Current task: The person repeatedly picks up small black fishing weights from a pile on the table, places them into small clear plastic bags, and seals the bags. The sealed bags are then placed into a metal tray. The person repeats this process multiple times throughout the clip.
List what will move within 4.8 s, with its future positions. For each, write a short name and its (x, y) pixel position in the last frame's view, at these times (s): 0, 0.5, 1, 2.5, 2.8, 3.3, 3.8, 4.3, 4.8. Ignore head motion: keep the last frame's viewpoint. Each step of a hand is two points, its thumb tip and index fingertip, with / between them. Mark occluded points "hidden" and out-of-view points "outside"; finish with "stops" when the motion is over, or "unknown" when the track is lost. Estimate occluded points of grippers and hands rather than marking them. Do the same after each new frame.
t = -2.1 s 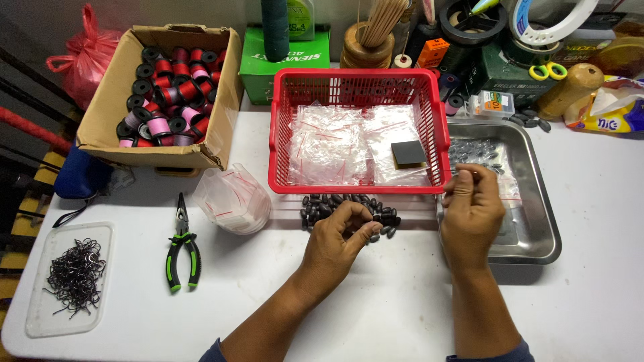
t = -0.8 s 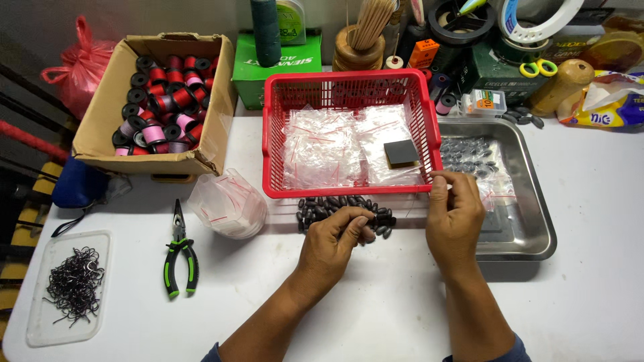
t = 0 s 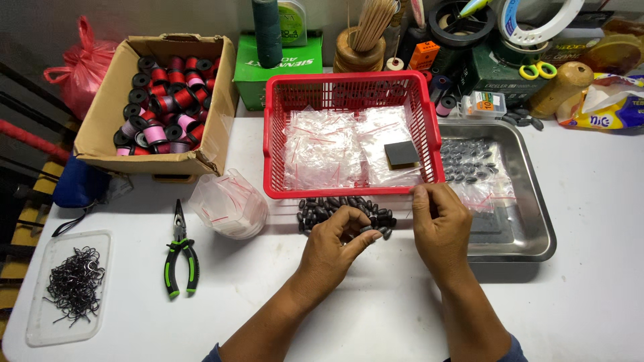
small clear zip bag: hidden hidden hidden hidden hidden hidden hidden (320, 143) (333, 165)
left hand: (379, 233)/(368, 225) (369, 219)/(374, 221) (372, 225)/(359, 224) (384, 232)/(380, 223) (379, 232)/(376, 225) (377, 245)/(371, 238) (380, 246)/(368, 240) (379, 236)/(373, 227) (335, 202)/(339, 197)
right hand: (419, 186)/(410, 195) (415, 186)/(406, 195) (410, 190)/(401, 198) (382, 197)/(379, 202) (339, 175)/(345, 167) (323, 160)/(330, 152) (325, 159)/(330, 153) (328, 137)/(332, 143) (355, 168)/(354, 168)

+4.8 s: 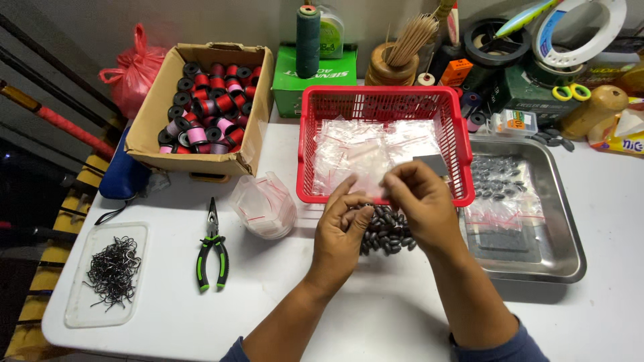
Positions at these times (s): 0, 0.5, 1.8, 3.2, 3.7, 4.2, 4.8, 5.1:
small clear zip bag: (366, 173) (402, 219) (416, 211) (387, 225) (383, 235) (385, 236) (391, 229) (385, 230)
left hand: (368, 209)/(370, 204) (401, 234)/(397, 227) (389, 221)/(383, 212) (389, 222)/(388, 222) (387, 219)/(383, 231) (392, 216)/(389, 236) (399, 230)/(399, 222) (395, 226)/(393, 226)
right hand: (388, 177)/(387, 178) (406, 213)/(400, 204) (428, 198)/(423, 207) (394, 219)/(388, 217) (384, 227)/(381, 210) (385, 227)/(388, 219) (433, 203)/(442, 196) (431, 204)/(441, 197)

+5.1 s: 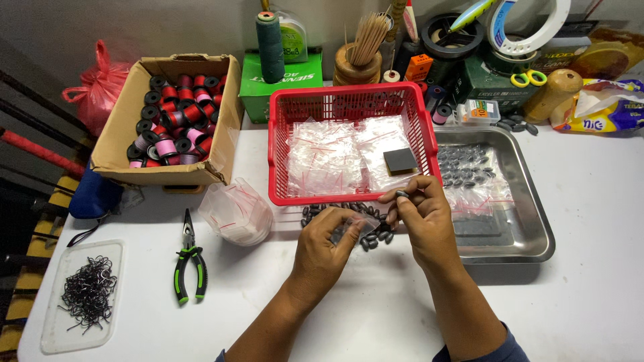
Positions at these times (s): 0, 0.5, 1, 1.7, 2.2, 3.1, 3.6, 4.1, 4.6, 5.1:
small clear zip bag: (354, 225) (352, 224) (356, 230) (365, 229) (361, 234) (356, 247) (357, 245) (357, 238) (359, 237) (371, 228)
small black oval fishing weight: (401, 195) (396, 195) (393, 194) (368, 216) (365, 216) (363, 233) (363, 237) hidden hidden hidden
right hand: (399, 196)/(408, 188) (393, 199)/(389, 187) (390, 199)/(393, 186) (370, 215)/(367, 201) (364, 217)/(357, 206) (366, 226)/(358, 218) (362, 226)/(360, 221) (363, 227)/(355, 220) (360, 229)/(352, 226) (388, 217)/(372, 207)

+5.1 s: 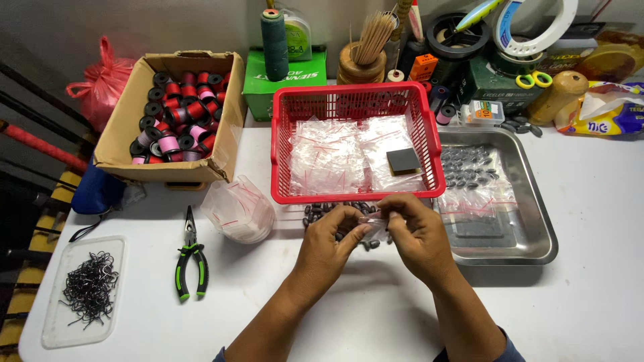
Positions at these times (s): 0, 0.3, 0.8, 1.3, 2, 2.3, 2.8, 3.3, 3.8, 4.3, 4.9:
small clear zip bag: (374, 228) (372, 234) (352, 213) (357, 212) (357, 215) (362, 211) stops
left hand: (370, 225)/(364, 219) (383, 247)/(384, 223) (367, 221)/(370, 214) (361, 220)/(363, 216) (355, 210)/(357, 210) (348, 209)/(348, 208) (353, 214)/(354, 214) (355, 214)/(354, 217) (359, 210)/(361, 211) stops
right hand: (391, 217)/(376, 207) (395, 220)/(381, 215) (365, 219)/(361, 206) (362, 222)/(360, 218) (367, 223)/(361, 205) (366, 229)/(364, 209) (378, 208)/(370, 204) (379, 207)/(369, 206) (373, 211)/(369, 208) (376, 207)/(370, 207) (371, 209)/(364, 210)

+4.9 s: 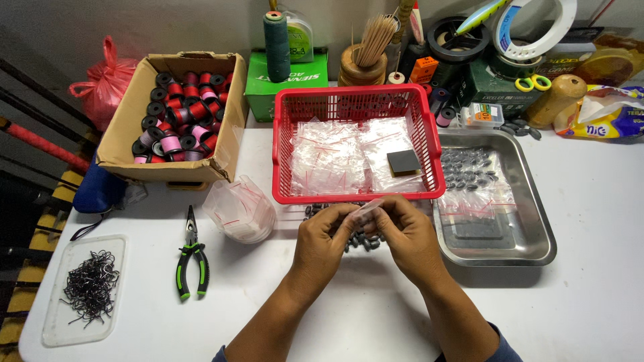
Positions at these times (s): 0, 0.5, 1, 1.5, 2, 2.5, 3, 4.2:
small clear zip bag: (366, 213) (365, 212) (365, 225) (367, 228) (367, 223) (364, 226) stops
right hand: (371, 210)/(365, 211) (375, 209)/(367, 209) (364, 217)/(359, 220) (373, 211)/(366, 210) (365, 217)/(363, 210) (365, 222)/(363, 219) (366, 219)/(362, 216) (369, 217)/(358, 207)

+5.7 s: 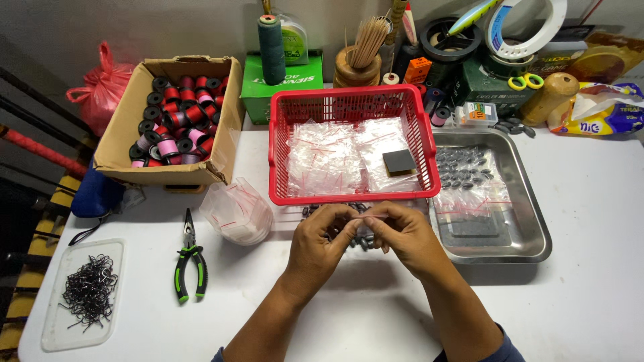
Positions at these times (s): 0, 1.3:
small clear zip bag: (364, 225) (376, 217)
left hand: (359, 220)/(357, 216) (366, 230)/(369, 220)
right hand: (367, 221)/(361, 217) (389, 205)/(378, 210)

